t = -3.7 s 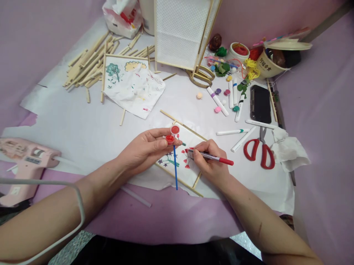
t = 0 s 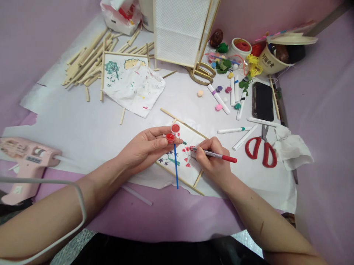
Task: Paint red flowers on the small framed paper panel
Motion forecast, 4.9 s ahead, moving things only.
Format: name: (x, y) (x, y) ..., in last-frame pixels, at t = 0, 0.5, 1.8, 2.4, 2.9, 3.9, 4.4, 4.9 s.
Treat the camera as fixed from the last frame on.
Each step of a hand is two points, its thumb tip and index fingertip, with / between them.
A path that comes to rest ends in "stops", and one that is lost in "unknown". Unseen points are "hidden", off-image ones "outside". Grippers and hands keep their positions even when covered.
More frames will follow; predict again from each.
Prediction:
red and silver pen: (213, 155) (214, 155) (224, 130) (220, 133) (216, 131) (218, 136) stops
blue paintbrush: (176, 163) (176, 163) (169, 157) (169, 158) (174, 160) (250, 202) (236, 195) (229, 185)
small red paint pot: (171, 136) (171, 136) (164, 132) (162, 131) (165, 134) (181, 150) (181, 151) (178, 146)
left hand: (172, 139)/(173, 132) (172, 139)/(174, 131) (166, 135)/(168, 126) (163, 136)/(167, 125) (167, 138)/(171, 127) (182, 158)/(182, 142) (183, 160)/(184, 144) (180, 153)/(180, 138)
right hand: (197, 149)/(203, 154) (198, 149)/(204, 155) (232, 141)/(224, 121) (230, 142)/(217, 124) (226, 146)/(217, 131) (269, 225)/(238, 198) (243, 209)/(223, 189) unknown

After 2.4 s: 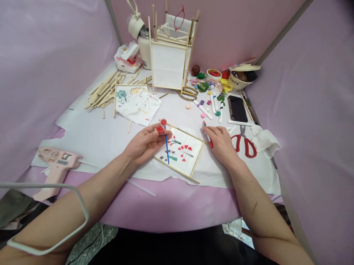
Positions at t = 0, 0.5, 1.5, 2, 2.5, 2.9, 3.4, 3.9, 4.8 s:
blue paintbrush: (167, 147) (170, 149) (220, 162) (212, 160) (208, 157) (206, 155) (202, 153) stops
small red paint pot: (161, 129) (163, 131) (175, 143) (176, 144) (173, 139) (170, 137) stops
left hand: (161, 131)/(164, 125) (164, 133)/(167, 127) (176, 147)/(176, 138) (177, 149)/(177, 140) (174, 144)/(174, 135) (171, 139)/(171, 133) stops
right hand: (215, 139)/(203, 127) (210, 140)/(200, 128) (231, 172)/(212, 161) (217, 168)/(203, 158) unknown

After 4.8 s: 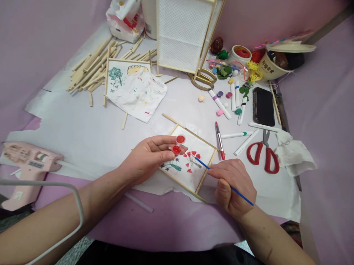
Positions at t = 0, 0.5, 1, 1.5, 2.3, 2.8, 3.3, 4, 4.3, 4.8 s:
blue paintbrush: (221, 179) (219, 175) (221, 176) (219, 174) (231, 158) (239, 148) (188, 185) (168, 175) (167, 180) (180, 206)
small red paint pot: (176, 148) (177, 148) (177, 149) (177, 149) (169, 143) (169, 139) (178, 149) (165, 141) (166, 145) (181, 170)
left hand: (178, 154)/(180, 141) (178, 154)/(180, 141) (179, 154)/(181, 141) (179, 154)/(181, 142) (173, 149)/(174, 136) (171, 152)/(173, 139) (181, 164)/(184, 148) (169, 151)/(171, 136) (169, 156)/(172, 139) (183, 187)/(185, 173)

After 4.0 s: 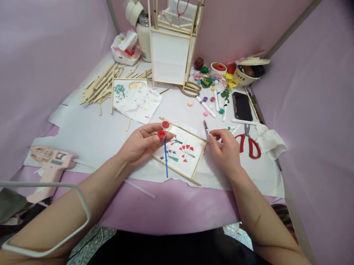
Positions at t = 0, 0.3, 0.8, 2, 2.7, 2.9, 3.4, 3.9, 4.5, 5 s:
red and silver pen: (207, 131) (207, 131) (207, 131) (207, 131) (207, 131) (205, 132) (208, 137) (206, 136) (205, 129) (233, 126)
blue paintbrush: (166, 155) (166, 158) (176, 173) (149, 129) (144, 130) hidden hidden hidden hidden hidden
small red paint pot: (162, 133) (163, 136) (176, 152) (190, 111) (196, 112) stops
framed paper panel with red flowers: (181, 151) (181, 151) (181, 151) (181, 151) (177, 154) (180, 148) (182, 148) (181, 147) (183, 147) (196, 137)
left hand: (166, 136)/(166, 127) (166, 139)/(167, 129) (177, 159)/(178, 150) (154, 128)/(154, 124) (149, 150)/(147, 148) (152, 135)/(151, 132) (161, 139)/(155, 135) (167, 145)/(156, 136) (164, 138)/(163, 129) (169, 144)/(168, 140)
right hand: (211, 137)/(210, 135) (210, 141)/(207, 139) (178, 162)/(179, 146) (192, 113)/(190, 115) (197, 140)/(195, 141) (203, 143)/(201, 143) (213, 140)/(211, 143) (213, 142)/(212, 141) (207, 136)/(207, 137) (228, 137)/(228, 134)

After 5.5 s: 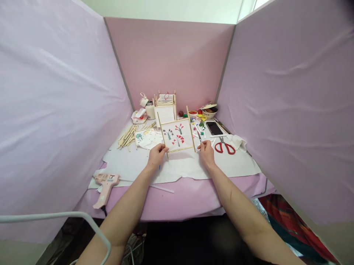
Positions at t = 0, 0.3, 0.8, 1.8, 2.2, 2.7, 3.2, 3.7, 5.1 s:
red and silver pen: (200, 138) (196, 144) (195, 147) (195, 147) (194, 146) (197, 148) (199, 149) (202, 150) (202, 150)
blue paintbrush: (160, 166) (158, 166) (158, 167) (156, 171) (157, 171) (159, 172) (163, 169) (167, 166) (192, 137)
framed paper panel with red flowers: (178, 135) (174, 134) (176, 135) (177, 148) (176, 150) (178, 145) (142, 114) (149, 138) (149, 138)
paint-stained white tissue: (150, 139) (150, 139) (150, 139) (150, 139) (150, 139) (150, 139) (150, 139) (150, 139) (158, 133)
left hand: (168, 147)/(167, 146) (166, 146)/(164, 145) (167, 147)/(166, 146) (168, 153)/(166, 152) (166, 156)/(163, 155) (167, 156)/(165, 153) (166, 156)/(164, 153) (169, 151)/(170, 151) (155, 125)/(157, 128)
right hand: (202, 143)/(202, 144) (201, 149)/(200, 150) (200, 145)/(195, 146) (193, 155)/(189, 152) (192, 153)/(191, 152) (190, 145)/(192, 146) (156, 114)/(159, 116) (171, 141)/(171, 144) (195, 143)/(194, 144)

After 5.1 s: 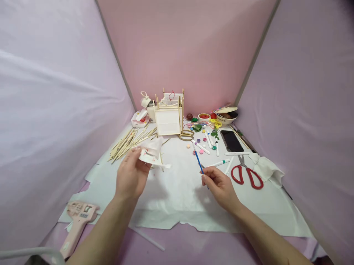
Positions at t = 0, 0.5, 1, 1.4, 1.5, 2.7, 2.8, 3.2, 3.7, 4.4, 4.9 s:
blue paintbrush: (200, 164) (184, 180) (184, 184) (183, 189) (183, 188) (183, 183) (183, 183) (183, 184) (185, 178) (185, 185) (183, 183)
paint-stained white tissue: (152, 153) (173, 179) (173, 180) (172, 180) (172, 181) (170, 181) (170, 181) (171, 182) (169, 179) (171, 182) (170, 182)
left hand: (143, 149)/(147, 151) (160, 164)/(171, 163) (165, 166)/(169, 166) (172, 171)/(168, 164) (171, 171)/(167, 164) unknown
right hand: (204, 176)/(202, 176) (193, 190)/(190, 191) (192, 194)/(188, 199) (191, 196)/(189, 203) (190, 196)/(189, 203) (192, 187)/(189, 197) (193, 188)/(191, 198) (193, 192)/(191, 193) (195, 189)/(192, 188) (194, 193)/(190, 191) (196, 193)/(189, 190)

